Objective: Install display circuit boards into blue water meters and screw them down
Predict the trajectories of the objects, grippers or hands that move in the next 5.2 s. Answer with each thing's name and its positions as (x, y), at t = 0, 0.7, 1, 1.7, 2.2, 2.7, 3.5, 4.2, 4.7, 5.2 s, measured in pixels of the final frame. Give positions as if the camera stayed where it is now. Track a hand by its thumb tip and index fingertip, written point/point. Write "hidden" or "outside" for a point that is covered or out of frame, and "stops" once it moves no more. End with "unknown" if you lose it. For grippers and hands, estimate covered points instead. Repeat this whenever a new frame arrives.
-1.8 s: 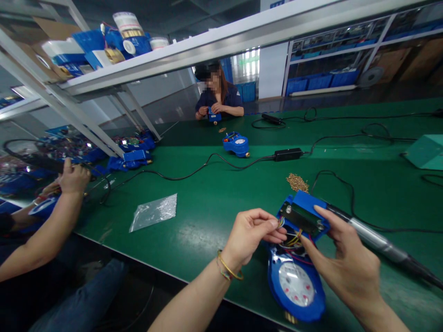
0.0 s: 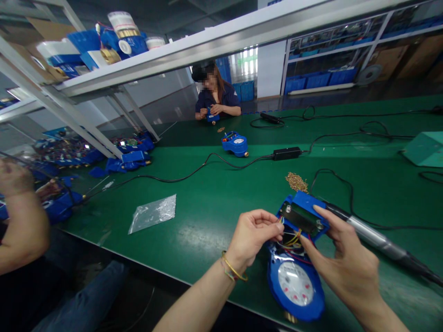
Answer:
right hand: (305, 229)/(317, 208) (306, 231)/(318, 209) (306, 230)/(316, 209) (304, 229)/(317, 207) (307, 230)/(319, 208) (306, 230)/(319, 206) (303, 232)/(316, 207) (299, 231)/(310, 205) (300, 234)/(312, 207) (297, 232)/(305, 208)

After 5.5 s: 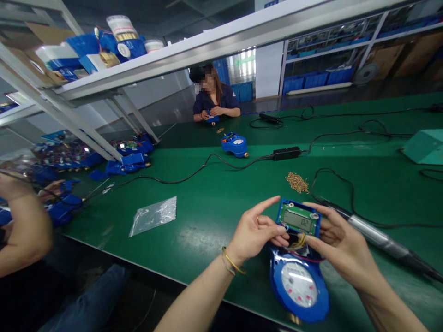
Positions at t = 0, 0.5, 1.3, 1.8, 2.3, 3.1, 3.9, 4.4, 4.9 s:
display circuit board in blue housing: (298, 219) (293, 218) (283, 212) (284, 213) (283, 215) (288, 219) (282, 216) stops
left hand: (290, 230)/(278, 200) (285, 236)/(287, 200) (277, 229)/(276, 199) (278, 231)/(273, 201) (281, 232)/(272, 201) (285, 238)/(277, 208) (285, 235)/(269, 205) (278, 232)/(269, 206) (278, 232)/(270, 207)
right hand: (301, 232)/(305, 207) (298, 230)/(294, 203) (282, 235)/(283, 237) (285, 235)/(288, 247) (283, 236)/(290, 256) (281, 235)/(278, 243) (305, 243)/(306, 242) (293, 233)/(294, 233) (297, 230)/(296, 237)

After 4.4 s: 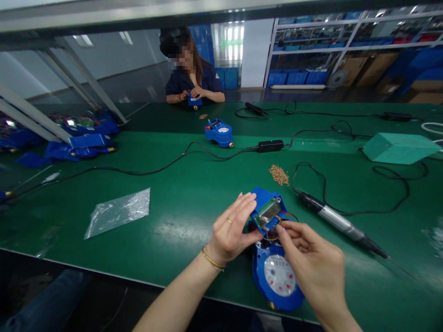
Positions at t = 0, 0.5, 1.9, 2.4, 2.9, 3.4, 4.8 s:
left hand: (265, 229)/(259, 204) (265, 228)/(260, 204) (262, 228)/(256, 203) (261, 228)/(255, 203) (259, 228)/(253, 203) (260, 230)/(252, 204) (260, 229)/(248, 201)
right hand: (280, 229)/(280, 229) (285, 227)/(282, 233) (274, 227)/(279, 236) (278, 221)/(277, 233) (272, 223)/(276, 233) stops

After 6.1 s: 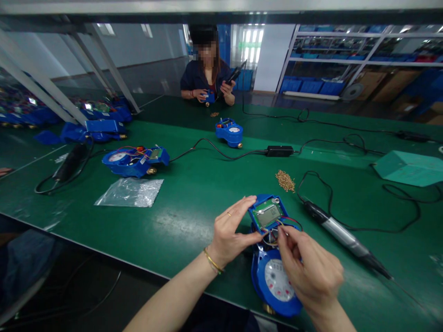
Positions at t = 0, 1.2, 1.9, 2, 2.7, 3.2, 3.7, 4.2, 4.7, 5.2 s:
right hand: (283, 232)/(278, 230) (280, 230)/(284, 226) (282, 228)/(285, 226) (282, 229)/(286, 227) (284, 232)/(288, 231) (281, 231)/(286, 231) (279, 233)/(280, 229) (284, 229)/(285, 227) stops

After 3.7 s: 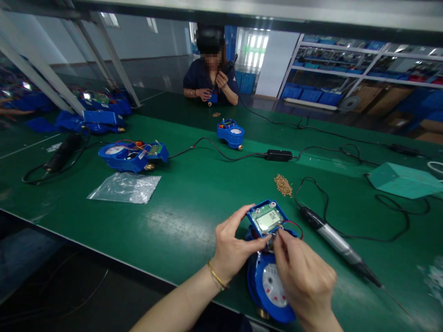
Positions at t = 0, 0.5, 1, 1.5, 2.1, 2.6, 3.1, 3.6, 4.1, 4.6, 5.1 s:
left hand: (267, 236)/(254, 208) (265, 235)/(252, 207) (266, 237)/(253, 207) (264, 238)/(255, 208) (266, 237)/(254, 207) (266, 236)/(254, 207) (263, 233)/(251, 205) (263, 234)/(251, 205) (264, 233)/(251, 205) (265, 236)/(253, 206) (274, 242)/(269, 212)
right hand: (277, 237)/(279, 233) (284, 233)/(284, 231) (283, 230)/(282, 234) (284, 232)/(285, 233) (280, 233)/(278, 236) (278, 236)/(277, 241) (273, 235)/(271, 238) (276, 235)/(276, 233) (273, 235)/(271, 238) (270, 233)/(271, 242) (270, 235)/(273, 252)

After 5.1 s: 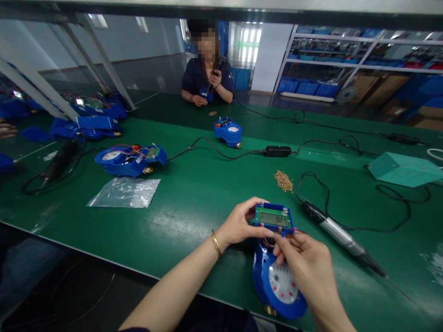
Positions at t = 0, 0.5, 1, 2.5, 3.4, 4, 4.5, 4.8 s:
display circuit board in blue housing: (273, 219) (276, 219) (275, 219) (273, 223) (272, 217) (272, 222) (278, 231) (285, 239)
left hand: (276, 240)/(270, 209) (282, 240)/(277, 209) (287, 240)/(275, 211) (284, 244)/(275, 209) (283, 236)/(272, 208) (284, 242)/(276, 210) (289, 251)/(283, 217) (293, 255)/(292, 222)
right hand: (273, 232)/(277, 250) (277, 235)/(279, 249) (275, 233)/(277, 249) (295, 229)/(300, 243) (273, 244)/(284, 225) (288, 237)/(286, 244) (292, 245)/(291, 253) (300, 245)/(294, 252)

